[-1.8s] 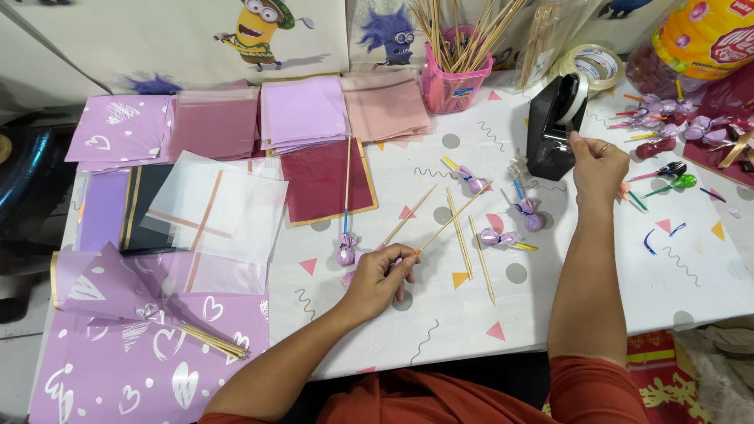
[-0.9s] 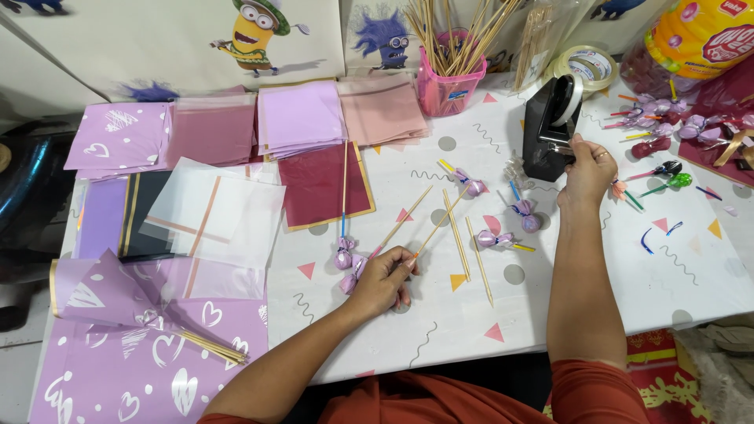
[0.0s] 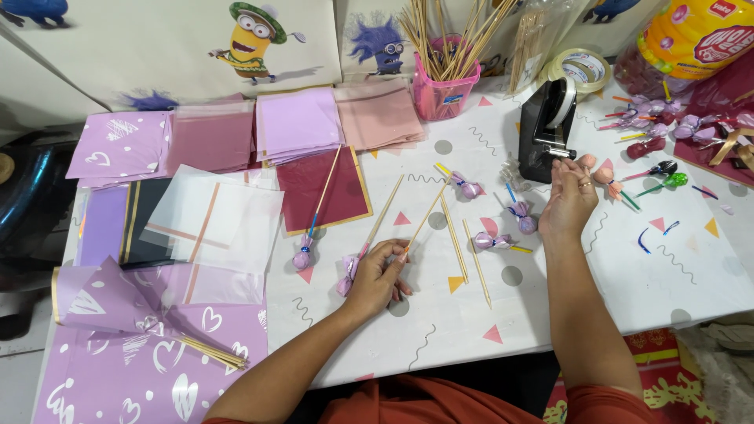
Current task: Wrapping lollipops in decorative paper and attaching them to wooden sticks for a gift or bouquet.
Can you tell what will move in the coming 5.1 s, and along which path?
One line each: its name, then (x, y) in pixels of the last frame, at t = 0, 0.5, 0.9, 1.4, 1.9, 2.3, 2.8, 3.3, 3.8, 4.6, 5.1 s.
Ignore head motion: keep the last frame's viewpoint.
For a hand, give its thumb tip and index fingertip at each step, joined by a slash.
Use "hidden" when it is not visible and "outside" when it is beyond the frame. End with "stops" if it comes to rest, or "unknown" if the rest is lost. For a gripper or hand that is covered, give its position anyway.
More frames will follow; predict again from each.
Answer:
purple lollipop with orange stick on a skewer: (408, 249) (406, 248) (408, 247) (407, 247) (398, 238) (399, 239) (397, 240) (399, 238) (396, 240) (424, 260) (423, 260)
left hand: (402, 255)/(405, 264) (402, 254)/(406, 263) (402, 253)/(408, 262) (404, 253)/(410, 260) (391, 246)/(400, 247) (392, 248)/(392, 238) (392, 250)/(388, 236) (390, 250)/(394, 239) (387, 248)/(395, 238) (415, 268)/(419, 264) (413, 269)/(420, 259)
right hand: (561, 169)/(565, 172) (557, 174)/(558, 175) (551, 170)/(546, 178) (526, 175)/(528, 180) (458, 211)/(457, 215) (417, 247)/(418, 251) (414, 246)/(417, 252) (416, 243)/(417, 250) (415, 242)/(417, 247) (414, 242)/(411, 250) (413, 245)/(407, 203)

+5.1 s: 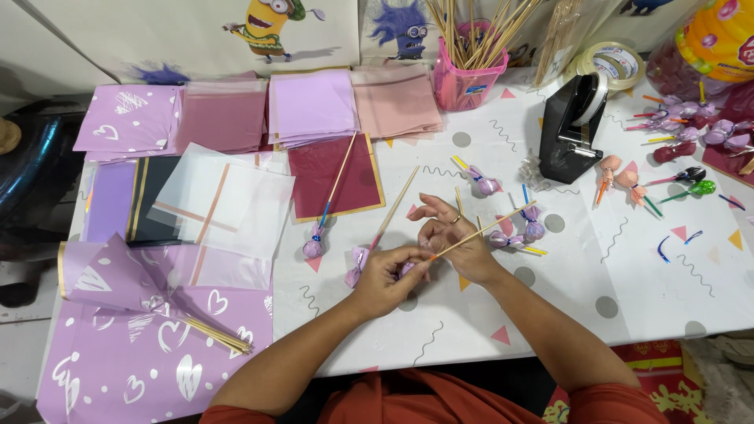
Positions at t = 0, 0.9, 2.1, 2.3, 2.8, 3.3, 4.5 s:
purple lollipop with orange stick on a skewer: (437, 256) (414, 230) (432, 252) (433, 256) (414, 229) (415, 229) (427, 248)
left hand: (427, 265)/(434, 255) (400, 239)/(406, 231) (420, 258)/(423, 255) (425, 262)/(427, 256) (399, 240)/(411, 230) (401, 240)/(408, 233) (419, 255)/(422, 251)
right hand: (428, 240)/(424, 196) (420, 243)/(420, 246) (424, 244)/(417, 244) (425, 243)/(416, 220) (437, 235)/(421, 234) (420, 239)/(417, 244) (422, 237)/(418, 207)

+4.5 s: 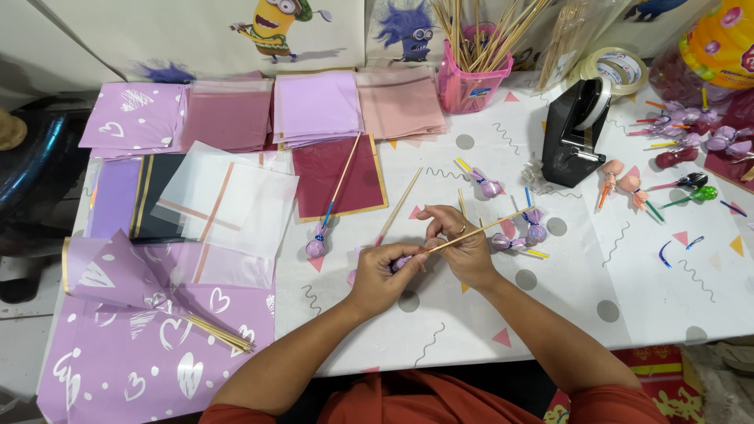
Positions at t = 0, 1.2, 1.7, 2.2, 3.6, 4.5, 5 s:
purple lollipop with orange stick on a skewer: (431, 250) (422, 238) (428, 246) (438, 235) (417, 246) (417, 220) (417, 219)
purple lollipop with blue stick on a skewer: (329, 212) (329, 212) (329, 212) (329, 212) (360, 231) (394, 222) (394, 220)
purple lollipop with pink stick on a skewer: (381, 238) (381, 238) (381, 238) (381, 238) (381, 238) (404, 222) (408, 221)
left hand: (423, 257)/(426, 252) (414, 244)/(416, 243) (420, 249)/(429, 256) (425, 253)/(430, 244) (366, 238)/(359, 239) (408, 270)/(388, 219) (407, 280)/(414, 227)
right hand: (425, 239)/(423, 209) (425, 231)/(425, 236) (429, 242)/(420, 241) (445, 222)/(444, 223) (414, 241)/(414, 234) (422, 224)/(424, 196) (418, 266)/(420, 227)

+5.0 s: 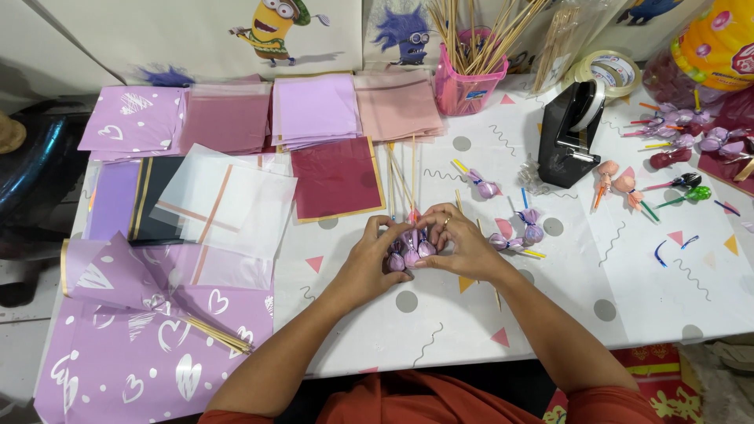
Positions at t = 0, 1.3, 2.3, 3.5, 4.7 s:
purple lollipop with yellow stick: (481, 183) (481, 183) (481, 183) (396, 230) (395, 239)
wooden skewer: (458, 200) (458, 200) (471, 244) (432, 251) (471, 207)
left hand: (405, 281)/(412, 228) (414, 293)/(419, 234) (419, 263)/(406, 221) (390, 227)/(398, 220) (403, 235)/(407, 229)
right hand: (417, 267)/(418, 228) (468, 215)/(466, 197) (466, 225)/(468, 201) (407, 246)/(409, 229) (471, 202)/(475, 184)

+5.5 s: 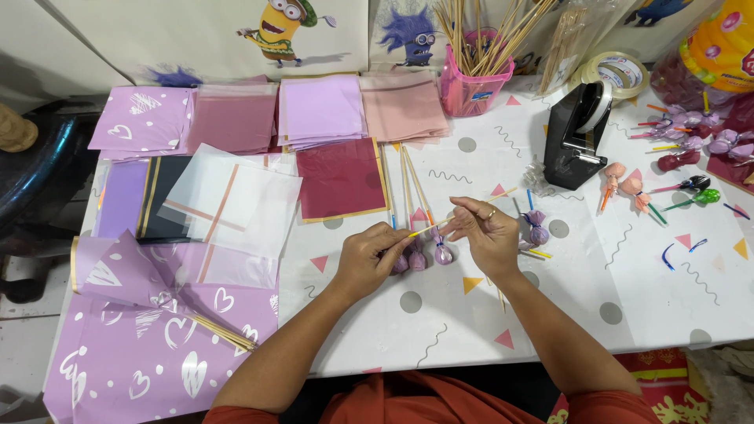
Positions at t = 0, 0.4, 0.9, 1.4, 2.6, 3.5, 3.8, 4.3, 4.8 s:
purple lollipop with yellow stick: (402, 239) (402, 242) (403, 245) (409, 251) (408, 251) (389, 225) stops
wooden skewer: (471, 211) (472, 222) (472, 236) (476, 241) (477, 238) (424, 177) (417, 177) (418, 175) (422, 174)
left hand: (408, 239)/(413, 233) (407, 239)/(411, 236) (409, 241)/(415, 242) (411, 248)/(418, 248) (412, 248)/(418, 246) (390, 224)/(393, 232) (386, 220)/(386, 229) stops
right hand: (459, 210)/(452, 201) (435, 230)/(432, 227) (438, 233)/(434, 239) (435, 242)/(436, 246) (440, 236)/(432, 244) (424, 280)/(418, 230) (420, 286)/(412, 240) (441, 251)/(442, 212) (599, 145)/(598, 153)

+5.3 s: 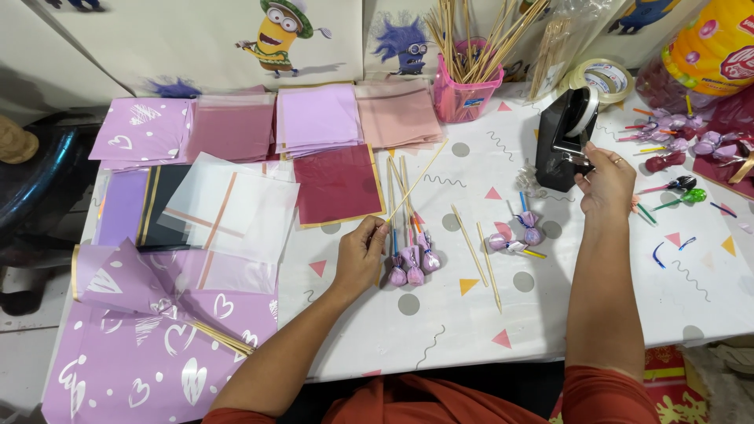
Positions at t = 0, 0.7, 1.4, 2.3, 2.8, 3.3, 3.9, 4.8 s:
purple lollipop with yellow stick: (385, 224) (388, 223) (388, 225) (384, 234) (389, 233) (389, 232) (389, 232) (410, 249)
wooden skewer: (418, 179) (422, 178) (424, 178) (424, 184) (429, 184) (432, 185) (431, 183) (453, 195)
left hand: (383, 226)/(385, 238) (385, 226)/(387, 238) (386, 225)/(391, 233) (386, 235)/(384, 215) (390, 234)/(392, 217) (390, 235)/(394, 224) (388, 231)/(393, 223) (409, 247)/(414, 248)
right hand: (588, 145)/(593, 152) (586, 176)/(586, 177) (556, 177)/(559, 185) (409, 224)/(409, 230) stops

